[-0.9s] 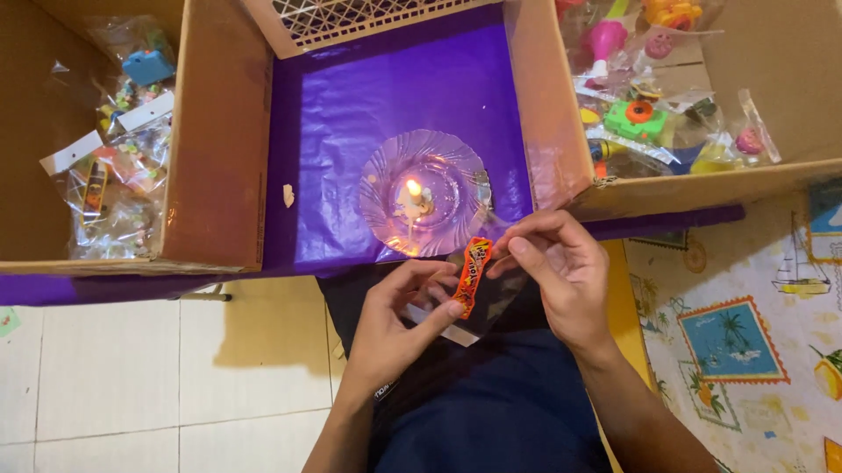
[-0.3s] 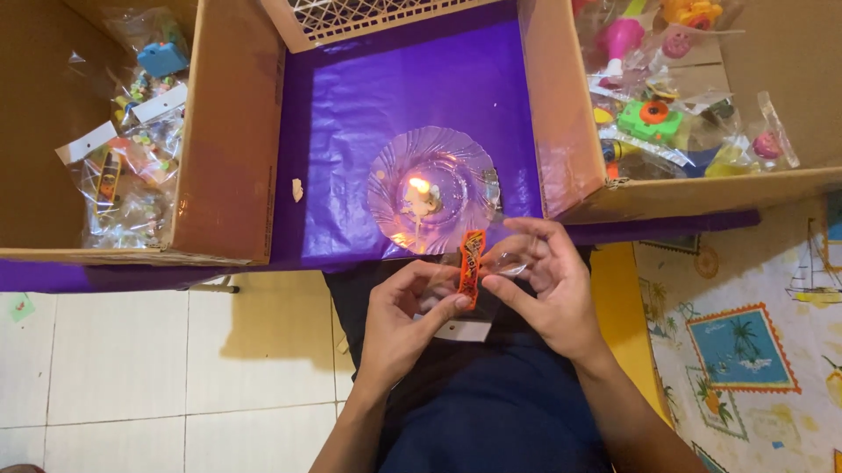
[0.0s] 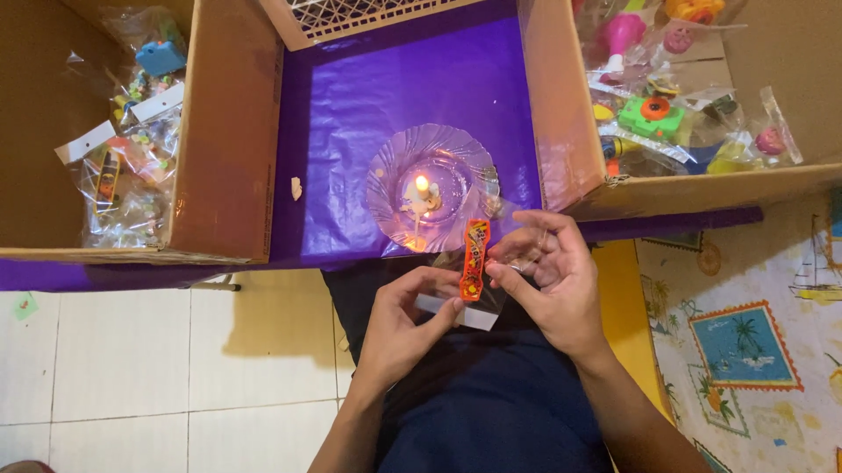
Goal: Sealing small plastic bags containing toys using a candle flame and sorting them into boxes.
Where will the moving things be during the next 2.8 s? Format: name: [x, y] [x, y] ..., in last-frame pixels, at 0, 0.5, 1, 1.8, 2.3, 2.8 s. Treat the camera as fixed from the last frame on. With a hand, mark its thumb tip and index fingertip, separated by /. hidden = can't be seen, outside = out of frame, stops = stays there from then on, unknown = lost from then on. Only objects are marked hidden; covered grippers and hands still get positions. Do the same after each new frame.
orange toy skateboard in a clear plastic bag: [474, 265] [473, 268] [462, 261] [442, 274] [440, 268] [437, 277]
left hand: [464, 299]/[462, 275] [467, 302]/[461, 296] [465, 303]/[460, 298] [430, 255]/[433, 244] [422, 258]/[405, 243] [411, 257]/[411, 245]
right hand: [493, 270]/[518, 214] [488, 271]/[513, 216] [480, 275]/[499, 224] [459, 300]/[478, 240] [456, 289]/[469, 279] [447, 311]/[465, 270]

